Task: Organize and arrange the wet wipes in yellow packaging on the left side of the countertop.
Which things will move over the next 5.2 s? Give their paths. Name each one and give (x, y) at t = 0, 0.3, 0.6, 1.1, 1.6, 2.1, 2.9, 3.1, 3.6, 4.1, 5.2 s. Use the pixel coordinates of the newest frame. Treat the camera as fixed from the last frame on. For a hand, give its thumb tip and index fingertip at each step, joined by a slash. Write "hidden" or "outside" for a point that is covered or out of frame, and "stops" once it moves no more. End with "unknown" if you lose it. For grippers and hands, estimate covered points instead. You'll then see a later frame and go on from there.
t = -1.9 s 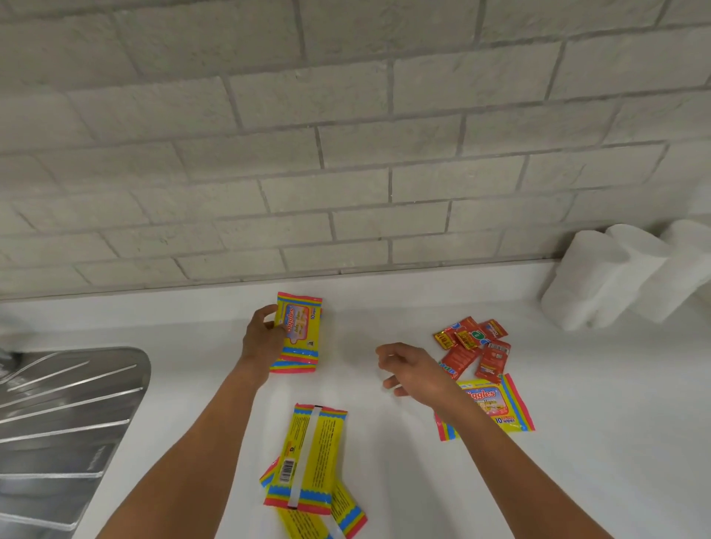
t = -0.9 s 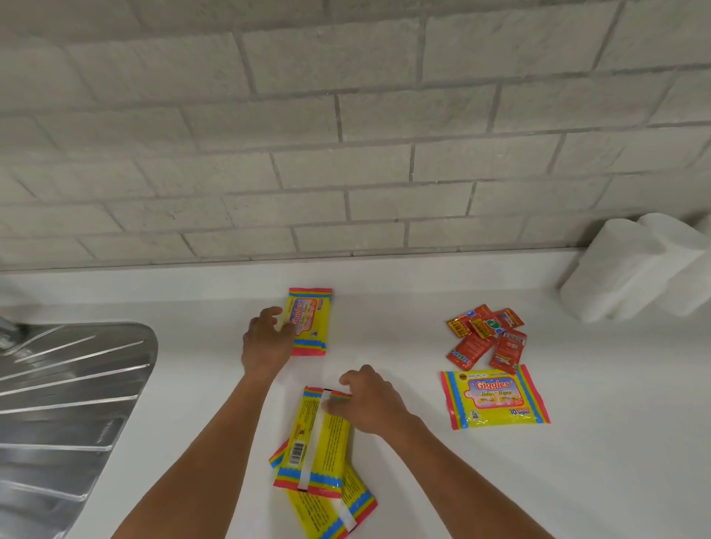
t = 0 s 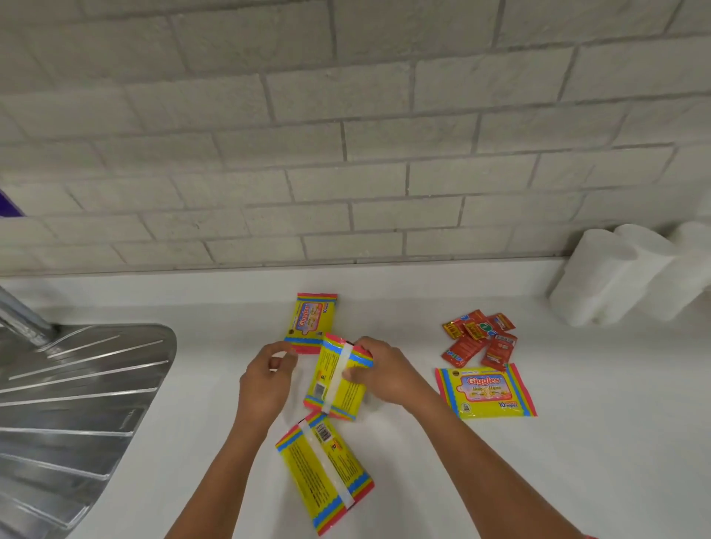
yellow wet wipes pack: (339, 377) (339, 354) (338, 344) (306, 313) (316, 316) (312, 320) stops
yellow wet wipes pack: (324, 470) (324, 470) (324, 470) (324, 470) (324, 470) (324, 470) (333, 482) (339, 488) (390, 423) (392, 369) (356, 318)
left hand: (290, 351)/(291, 345) (312, 335)/(324, 343) (325, 352)/(323, 331) (288, 318)/(284, 300) (298, 314)/(296, 303) (293, 327)/(289, 314) (354, 459)/(298, 437) (353, 461)/(298, 440) (375, 414)/(368, 403) (386, 417)/(390, 392) (307, 356)/(309, 338)
right hand: (343, 373)/(349, 359) (353, 361)/(348, 344) (357, 374)/(349, 351) (365, 386)/(362, 364) (365, 391)/(363, 377) (333, 419)/(346, 399) (369, 441)/(366, 424) (385, 447)/(381, 429) (419, 410)/(411, 429) (401, 360)/(385, 359) (369, 313)/(370, 310)

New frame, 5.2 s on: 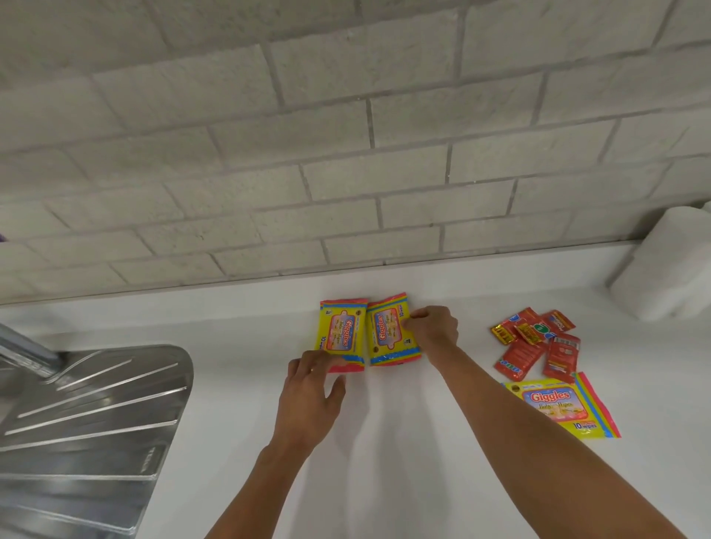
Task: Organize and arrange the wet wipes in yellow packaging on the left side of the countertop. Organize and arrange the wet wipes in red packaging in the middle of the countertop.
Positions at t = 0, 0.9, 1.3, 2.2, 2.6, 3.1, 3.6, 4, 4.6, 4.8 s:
yellow wet wipes pack: (559, 407) (525, 409) (542, 414) (510, 387) (443, 352) (390, 328) stops
red wipe sachet: (519, 358) (519, 358) (519, 358) (519, 358) (519, 358) (519, 358) (519, 358) (519, 358) (536, 350) (537, 351)
left hand: (341, 380)/(341, 359) (379, 392)/(379, 373) (427, 406)/(426, 387) (486, 400)/(463, 368) (433, 360)/(420, 323) (382, 330)/(380, 303) (386, 323)/(380, 315) (479, 335)/(479, 327) (535, 354)/(512, 335) (536, 359)/(513, 346)
right hand: (405, 323)/(405, 319) (538, 411)/(525, 379) (556, 427)/(540, 382) (525, 384)/(531, 368) (491, 372)/(487, 355) (536, 365)/(529, 351) (562, 370)/(557, 359) (602, 386)/(593, 379) (642, 367)/(626, 360) (631, 362)/(617, 356)

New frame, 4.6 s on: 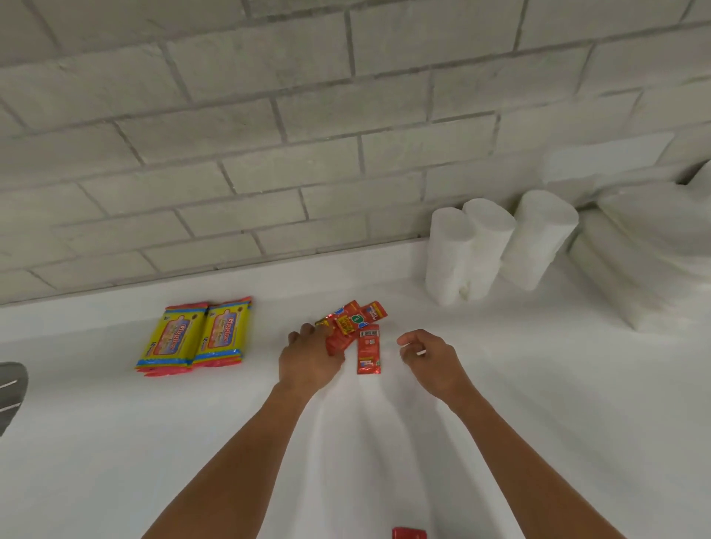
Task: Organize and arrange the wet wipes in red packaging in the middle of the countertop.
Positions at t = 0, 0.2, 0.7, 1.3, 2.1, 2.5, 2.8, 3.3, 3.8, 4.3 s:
red wipe sachet: (339, 341) (340, 342) (330, 350) (331, 360) (303, 318) stops
red wipe sachet: (409, 533) (409, 533) (409, 533) (409, 533) (409, 533) (409, 533) (409, 533) (409, 533) (409, 533) outside
left hand: (337, 345)/(327, 329) (338, 350)/(326, 340) (317, 356)/(316, 354) (321, 335)/(325, 322) (295, 317)/(289, 302) (293, 316)/(303, 307) (297, 313)/(301, 306) (306, 333)/(308, 316) (327, 410)/(327, 382) (339, 476)/(337, 443)
right hand: (408, 349)/(398, 344) (403, 346)/(395, 341) (378, 345)/(369, 340) (347, 355)/(340, 348) (335, 356)/(334, 347) (381, 345)/(371, 342) (393, 349)/(386, 345) (394, 377)/(388, 370) (421, 493)/(383, 489) outside

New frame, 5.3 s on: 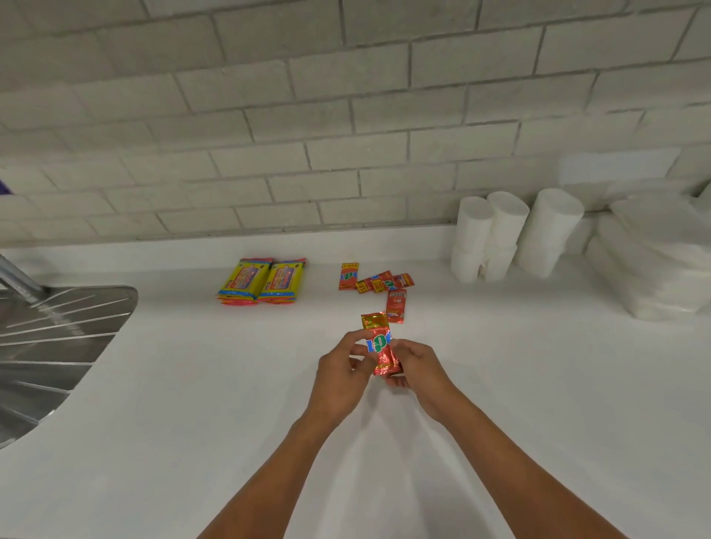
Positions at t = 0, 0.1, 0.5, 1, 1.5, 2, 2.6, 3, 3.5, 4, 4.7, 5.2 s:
red wipe sachet: (380, 343) (377, 339) (360, 310) (322, 281) (331, 271) (334, 273) (335, 269) stops
red wipe sachet: (372, 281) (372, 281) (372, 281) (372, 281) (372, 281) (372, 281) (372, 281) (372, 281) (377, 279) (376, 281) (368, 268) (365, 267)
red wipe sachet: (392, 282) (392, 282) (392, 282) (392, 282) (392, 282) (392, 282) (392, 282) (392, 282) (392, 282) (392, 282) (392, 290) (391, 297)
red wipe sachet: (396, 306) (396, 306) (396, 306) (396, 306) (391, 302) (393, 305) (395, 311) (401, 313) (416, 314) (417, 314) (416, 320) (416, 320)
left hand: (372, 352)/(371, 329) (373, 344)/(373, 324) (354, 312)/(359, 297) (317, 281)/(324, 271) (325, 273)/(330, 263) (325, 275)/(333, 266) (331, 274)/(332, 264) (354, 277)/(359, 268) (369, 285)/(366, 271) (369, 289)/(365, 289) (365, 263)/(367, 258) (362, 259)/(360, 255)
right hand: (392, 343)/(382, 343) (389, 338)/(380, 341) (392, 317)/(382, 318) (392, 302)/(385, 305) (391, 303)/(389, 291) (397, 315)/(386, 292) (390, 311)/(402, 301) (400, 305)/(399, 304) (416, 306)/(419, 304) (419, 297)/(422, 297) (379, 271)/(377, 267) (398, 284)/(390, 284)

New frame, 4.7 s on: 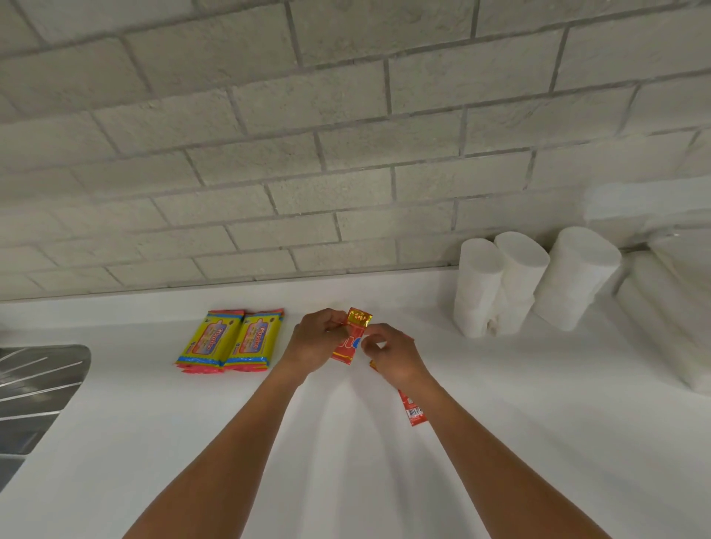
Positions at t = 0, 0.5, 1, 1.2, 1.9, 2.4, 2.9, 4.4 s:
red wipe sachet: (384, 352) (383, 361) (384, 359) (382, 365) (399, 352) (384, 336) (366, 324) (374, 324)
red wipe sachet: (412, 409) (412, 409) (412, 409) (412, 409) (412, 409) (412, 409) (412, 409) (391, 341)
left hand: (347, 328)/(350, 320) (346, 316)/(345, 309) (346, 317)/(340, 309) (351, 317)/(343, 310) (353, 319)/(359, 315) (376, 328)/(377, 327) (365, 316)/(361, 312) (389, 330)/(396, 341)
right hand: (365, 338)/(363, 331) (389, 350)/(380, 348) (390, 373)/(383, 341) (398, 373)/(388, 341) (410, 357)/(408, 352) (382, 337)/(387, 330) (395, 373)/(396, 361) (399, 344)/(398, 339)

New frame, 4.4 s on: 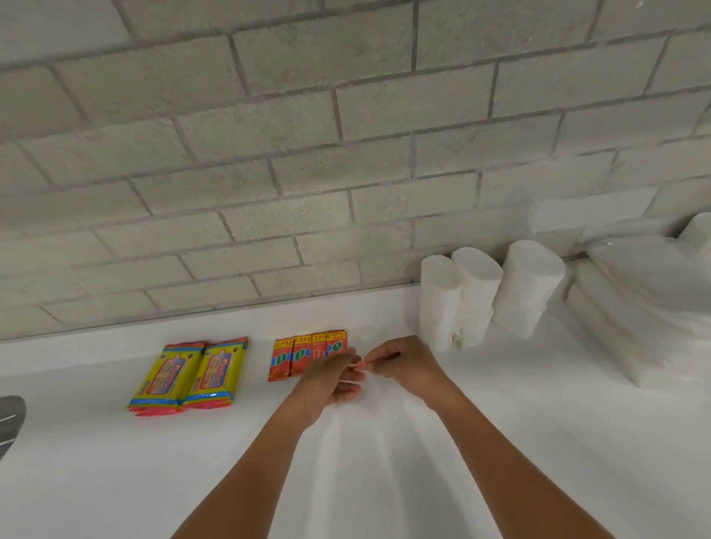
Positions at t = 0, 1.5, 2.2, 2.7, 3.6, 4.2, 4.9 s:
red wipe sachet: (358, 365) (357, 347) stops
left hand: (355, 353)/(363, 363) (355, 347)/(352, 335) (349, 340)/(349, 323) (309, 377)/(290, 354) (222, 365)/(217, 350) (160, 380)/(155, 382) (167, 415)/(165, 362)
right hand: (366, 367)/(365, 362) (391, 357)/(390, 343) (386, 370)/(384, 353) (354, 384)/(358, 351) (282, 380)/(284, 359) (222, 384)/(231, 373) (209, 408)/(228, 365)

